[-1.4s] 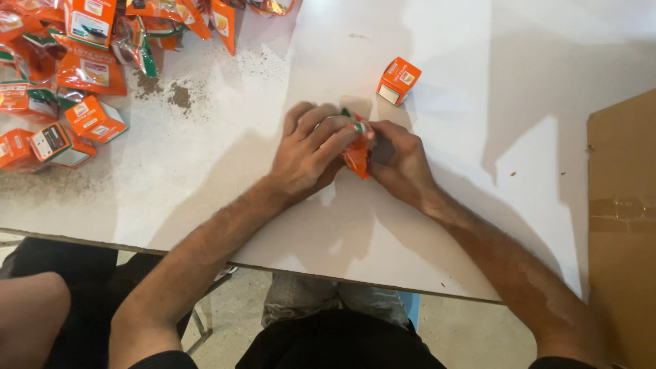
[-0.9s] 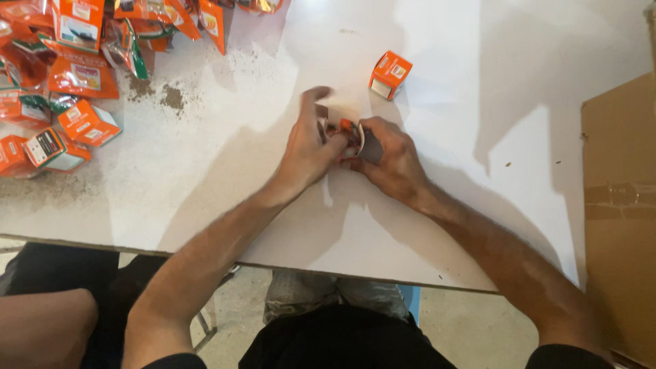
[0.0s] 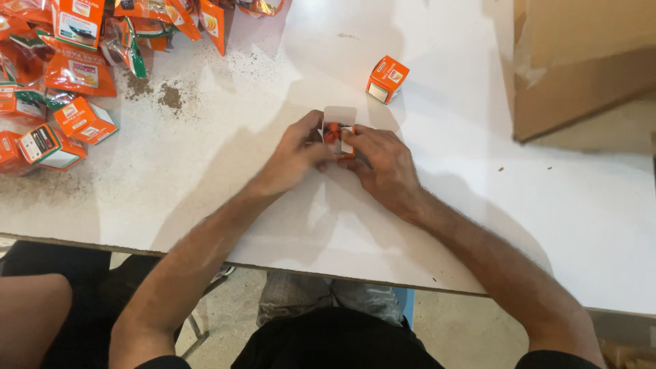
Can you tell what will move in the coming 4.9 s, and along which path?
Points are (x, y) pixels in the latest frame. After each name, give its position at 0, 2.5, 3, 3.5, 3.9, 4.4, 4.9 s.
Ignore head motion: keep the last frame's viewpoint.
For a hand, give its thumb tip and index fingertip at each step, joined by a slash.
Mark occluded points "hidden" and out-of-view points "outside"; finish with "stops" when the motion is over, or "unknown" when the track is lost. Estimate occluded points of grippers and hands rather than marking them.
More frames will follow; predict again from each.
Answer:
small orange carton: (339, 141) (473, 14) stops
small orange carton: hidden (376, 96) (357, 114) (347, 124) (344, 122) (342, 122) (341, 127)
orange and green plastic packet: hidden hidden (313, 78) (349, 124) (348, 121) (340, 120) hidden
left hand: (326, 141)/(335, 133) (311, 6)/(302, 13) (312, 94)/(315, 76) (343, 141)/(348, 115) (338, 115)/(327, 89) (325, 113)/(340, 110) (340, 143)/(344, 124)
right hand: (343, 163)/(345, 135) (364, 114)/(383, 71) (354, 138)/(363, 102) (345, 148)/(354, 113) (344, 149)/(352, 112) (345, 148)/(347, 115) (344, 141)/(364, 116)

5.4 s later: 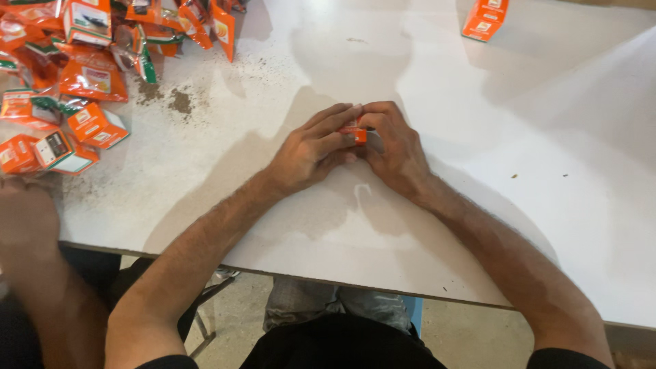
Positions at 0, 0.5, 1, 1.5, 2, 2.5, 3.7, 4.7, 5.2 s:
small orange carton: (354, 134) (436, 27) (452, 9) (452, 9) (452, 9) (452, 9) (452, 9) (452, 9) hidden
small orange carton: hidden hidden (328, 40) (354, 117) (350, 128) (348, 125) (346, 125) (394, 71) (456, 29)
orange and green plastic packet: (223, 29) (235, 33) (246, 36) (255, 39) (300, 113) (350, 126) hidden hidden hidden
right hand: (356, 146)/(359, 126) (372, 119)/(394, 76) (358, 128)/(396, 72) (350, 140)/(357, 100) (349, 150)/(355, 118) (346, 153)/(351, 117) (349, 149)/(355, 124) (378, 109)/(388, 77) (383, 107)/(432, 53)

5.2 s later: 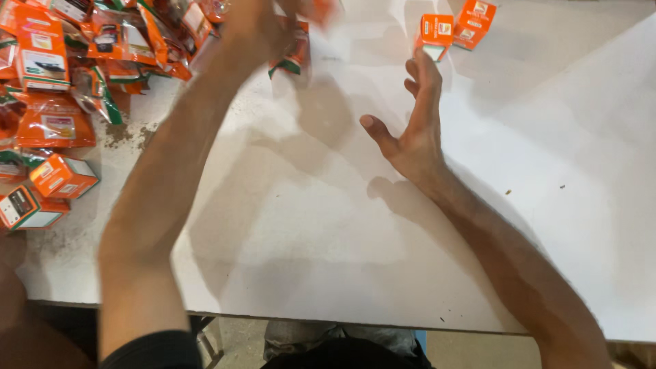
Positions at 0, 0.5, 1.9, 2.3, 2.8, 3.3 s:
small orange carton: (319, 10) (350, 113) (329, 138) (328, 141) (330, 139) (349, 150)
orange and green plastic packet: (292, 51) (280, 83) (317, 137) hidden hidden hidden
left hand: (316, 60)/(333, 34) (256, 84)/(291, 68) (323, 134)/(326, 130) (329, 129)/(325, 126) (325, 155)/(329, 127) (337, 169)/(338, 164)
right hand: (365, 122)/(411, 64) (352, 134)/(362, 95) (340, 158)/(334, 124) (337, 158)/(339, 129) (341, 157)/(355, 129) (349, 158)/(346, 126)

